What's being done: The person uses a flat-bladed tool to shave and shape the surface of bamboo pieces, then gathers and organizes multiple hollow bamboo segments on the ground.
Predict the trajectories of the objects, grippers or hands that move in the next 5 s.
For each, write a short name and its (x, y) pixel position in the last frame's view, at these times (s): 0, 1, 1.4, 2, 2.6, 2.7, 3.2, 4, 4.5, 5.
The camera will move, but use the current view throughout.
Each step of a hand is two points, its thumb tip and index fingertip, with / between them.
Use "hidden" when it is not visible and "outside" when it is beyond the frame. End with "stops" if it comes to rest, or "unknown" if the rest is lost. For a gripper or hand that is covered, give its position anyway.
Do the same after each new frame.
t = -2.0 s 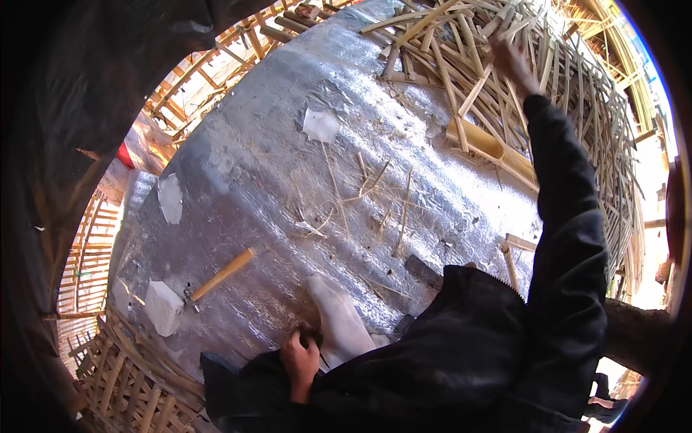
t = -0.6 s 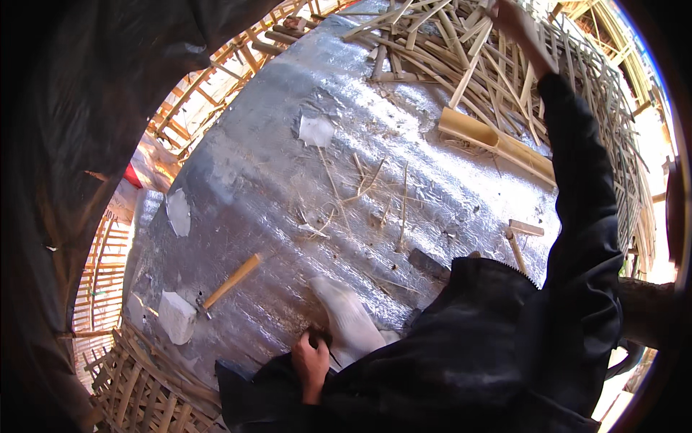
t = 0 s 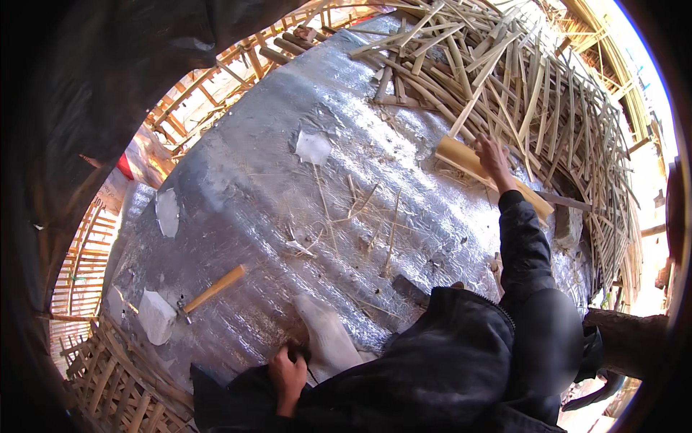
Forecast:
split, carved bamboo piece: (492, 176) (492, 176) (492, 180) (377, 171) (121, 246) (115, 303) outside outside (158, 418) (134, 410)
left hand: (298, 349)/(292, 345) (299, 349)/(292, 343) (297, 348)/(292, 344) (299, 346)/(294, 341) (280, 349)/(281, 351) (256, 355)/(257, 356) (149, 409)/(90, 374) (155, 422)/(94, 387) (138, 373)/(87, 356) (122, 376)/(78, 353)
right hand: (478, 151)/(479, 141) (504, 110)/(511, 79) (476, 187)/(475, 152) (406, 195)/(401, 140) (169, 198)/(161, 128) (154, 253)/(131, 185) (162, 393)/(111, 364) outside/(403, 424) (376, 38)/(349, 13) (314, 160)/(312, 147)

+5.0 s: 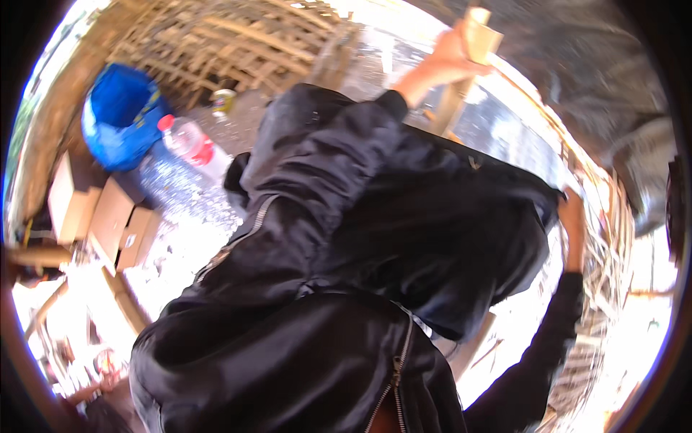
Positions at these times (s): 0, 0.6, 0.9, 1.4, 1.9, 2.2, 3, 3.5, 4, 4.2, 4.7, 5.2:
split, carved bamboo piece: (465, 67) (472, 52) (459, 75) (464, 78) (452, 76) (452, 65) (446, 74) (454, 79) (440, 68) (432, 63) (431, 69) (431, 73)
tan hollow bamboo tube: hidden (576, 297) (576, 297) (576, 297) (492, 345) (496, 337) (572, 259) (549, 218) stops
dark grey bamboo tube: hidden (467, 355) (467, 355) (467, 355) (467, 355) (467, 355) (467, 355) (464, 360) (510, 337) (559, 289) (563, 225) (553, 235)
left hand: (492, 75)/(476, 31) (483, 45)/(480, 32) (467, 26)/(458, 6) (467, 32)/(463, 6) (450, 34)/(445, 10) (445, 37)/(439, 12) (447, 29)/(429, 6) (460, 38)/(444, 14) (433, 29)/(422, 4) (432, 30)/(418, 5) (427, 18)/(411, 3) (432, 21)/(418, 4)
right hand: (556, 195)/(560, 193) (505, 205)/(512, 204) (507, 208)/(522, 214) (535, 249)/(527, 262) (476, 350)/(488, 354) (480, 348)/(493, 349) (558, 243)/(573, 248) (451, 361)/(476, 357) (507, 335)/(530, 333) (566, 281)/(584, 280) (545, 253)/(557, 249) (481, 405)/(491, 409)

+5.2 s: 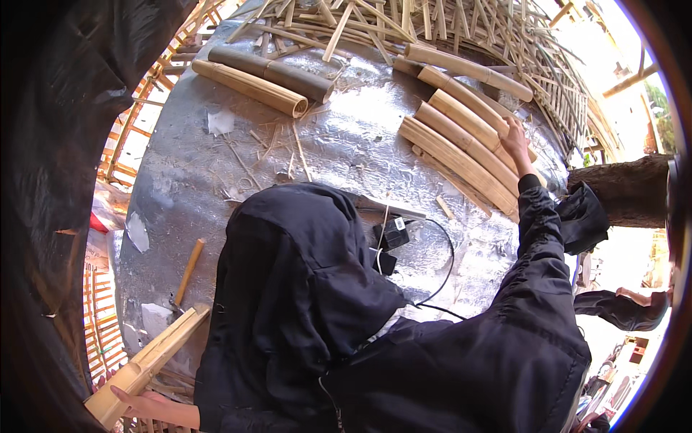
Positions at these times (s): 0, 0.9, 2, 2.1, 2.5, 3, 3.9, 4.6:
split, carved bamboo piece: (149, 363) (153, 370) (151, 366) (152, 365) (152, 369) (152, 371) (156, 375) (161, 381)
slim tan bamboo tube: (476, 106) (482, 115) (437, 94) (442, 91) (441, 76) (274, 26) (288, 44) (288, 44)
long brown bamboo tube: (409, 67) (409, 67) (409, 67) (409, 67) (409, 67) (409, 67) (456, 91) outside
left hand: (112, 383)/(104, 385) (113, 391)/(106, 396) (112, 389)/(106, 392) (113, 389)/(106, 391) (120, 394)/(114, 396) (117, 396)/(113, 398) (125, 406)/(121, 407) (133, 417)/(126, 414)
right hand: (500, 132)/(504, 117) (483, 125)/(493, 111) (467, 100)/(453, 83) (467, 102)/(453, 87) (455, 91)/(448, 72) (305, 24)/(296, 13) (469, 95)/(465, 86) (468, 0)/outside

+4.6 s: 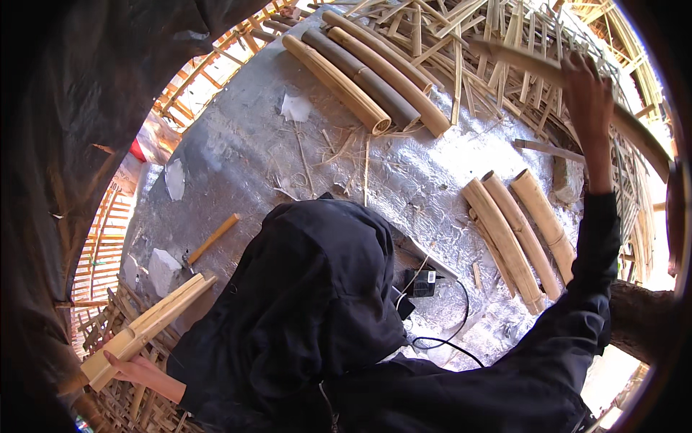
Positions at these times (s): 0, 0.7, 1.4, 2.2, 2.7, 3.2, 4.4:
split, carved bamboo piece: (146, 328) (148, 314) (144, 323) (142, 321) (144, 320) (152, 325) (141, 318)
long brown bamboo tube: (578, 87) (400, 44) stops
pinkish-brown bamboo tube: (524, 233) (524, 233) (538, 200) (414, 32) stops
streaked tan bamboo tube: (504, 240) (504, 240) (504, 240) (504, 240) (504, 181) (472, 45) (430, 24)
thick yellow bamboo tube: (546, 222) (546, 222) (546, 222) (546, 222) (546, 222) (546, 222) (482, 105)
left hand: (104, 351)/(98, 344) (97, 330)/(90, 328) (101, 341)/(95, 335) (97, 340)/(94, 333) (99, 338)/(92, 334) (97, 336)/(89, 335) (98, 333)/(91, 329)
right hand: (575, 85)/(565, 64) (485, 207)/(485, 192) (538, 194)/(542, 181) (477, 221)/(502, 191) (506, 216)/(520, 195) (449, 29)/outside (467, 117)/(483, 89)

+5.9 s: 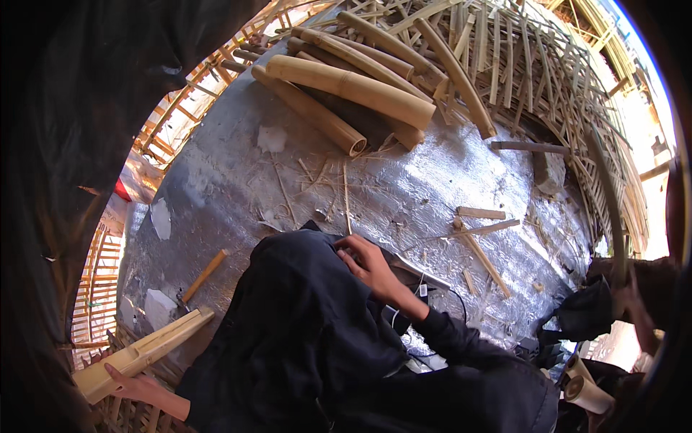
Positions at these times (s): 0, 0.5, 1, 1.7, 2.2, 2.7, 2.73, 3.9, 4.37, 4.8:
split, carved bamboo piece: (143, 352) (142, 354) (146, 363) (155, 373) (156, 379) (155, 375) (155, 373) (152, 367) stops
left hand: (109, 364)/(102, 363) (109, 363)/(103, 362) (115, 376)/(104, 374) (126, 397)/(118, 391) (130, 400)/(118, 398) (125, 400)/(115, 395) (125, 398)/(115, 394) (112, 395)/(104, 386) (110, 394)/(101, 385) (108, 391)/(101, 381)
right hand: (340, 254)/(339, 248) (310, 299)/(332, 251) (316, 290)/(333, 246) (328, 282)/(343, 244) (334, 278)/(348, 242) (330, 283)/(343, 246) (331, 284)/(344, 247) (427, 73)/(425, 51) (427, 82)/(433, 66) (427, 65)/(430, 59)

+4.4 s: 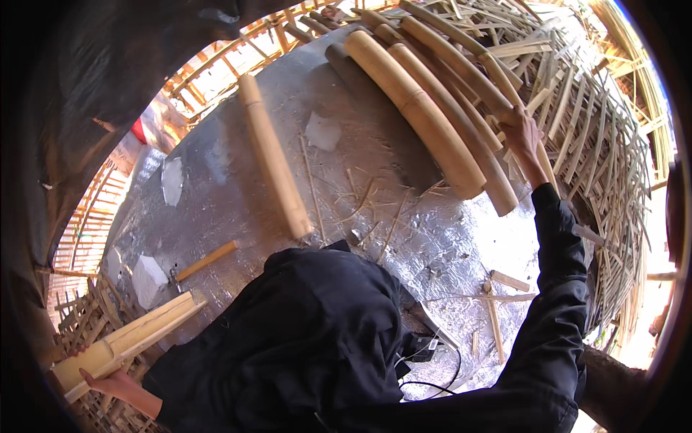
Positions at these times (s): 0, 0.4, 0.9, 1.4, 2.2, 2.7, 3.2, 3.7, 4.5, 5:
split, carved bamboo piece: (130, 342) (128, 337) (133, 339) (121, 355) (143, 363) (173, 334) (208, 307) (211, 297) (214, 308) (210, 305)
tan hollow bamboo tube: (275, 156) (275, 156) (275, 156) (275, 156) (275, 156) (275, 156) (275, 156) (275, 156) (275, 156) (228, 183)
dark grey bamboo tube: (384, 119) (384, 119) (384, 119) (384, 119) (384, 119) (384, 119) (384, 119) (270, 139) (505, 79) (528, 84)
weathered tan bamboo tube: hidden hidden hidden (478, 67) (170, 203) (182, 224) (193, 244) stops
left hand: (81, 364)/(73, 350) (79, 358)/(72, 344) (89, 363)/(86, 352) (95, 372)/(77, 357) (117, 390)/(108, 372) (114, 342)/(120, 328) (134, 314)/(143, 305) (141, 321)/(146, 315) (137, 322)/(142, 322) (139, 321)/(144, 323)
right hand: (501, 124)/(513, 109) (505, 105)/(509, 99) (505, 104)/(509, 101) (525, 100)/(525, 95) (234, 229)/(236, 216) (246, 247)/(246, 220) (244, 263)/(239, 231) (275, 176)/(290, 155) (479, 97)/(498, 66) (246, 172)/(267, 150)

